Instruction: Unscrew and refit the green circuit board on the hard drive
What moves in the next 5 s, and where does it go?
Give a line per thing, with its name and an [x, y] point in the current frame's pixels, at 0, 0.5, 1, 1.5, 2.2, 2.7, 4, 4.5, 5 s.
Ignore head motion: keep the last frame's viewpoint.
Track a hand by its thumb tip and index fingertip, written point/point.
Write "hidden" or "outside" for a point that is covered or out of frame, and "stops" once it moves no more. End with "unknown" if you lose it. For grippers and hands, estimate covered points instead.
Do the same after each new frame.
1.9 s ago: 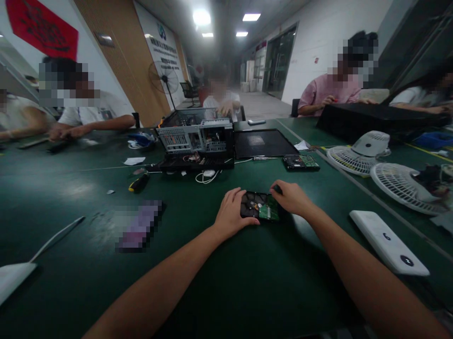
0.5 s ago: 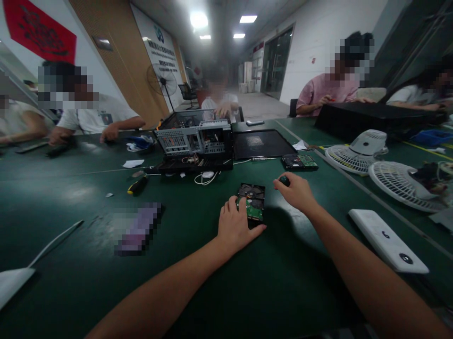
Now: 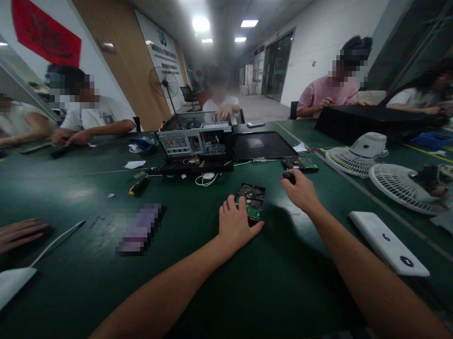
hard drive with green circuit board: [251, 202] [257, 202] [267, 207] stops
green-handled screwdriver: [287, 176] [290, 171] [282, 174] [326, 163] [274, 179] stops
left hand: [262, 221]/[244, 197] [255, 223]/[249, 199] [255, 225]/[253, 199] [259, 226]/[253, 199] [259, 219]/[250, 200] [247, 208]/[247, 200] [248, 208]/[249, 199] stops
right hand: [284, 178]/[283, 175] [284, 172]/[286, 162] [277, 178]/[282, 163] [319, 163]/[337, 151] [272, 182]/[277, 165] [270, 184]/[273, 168] [270, 183]/[272, 170] [270, 183]/[275, 170] [271, 183]/[275, 173]

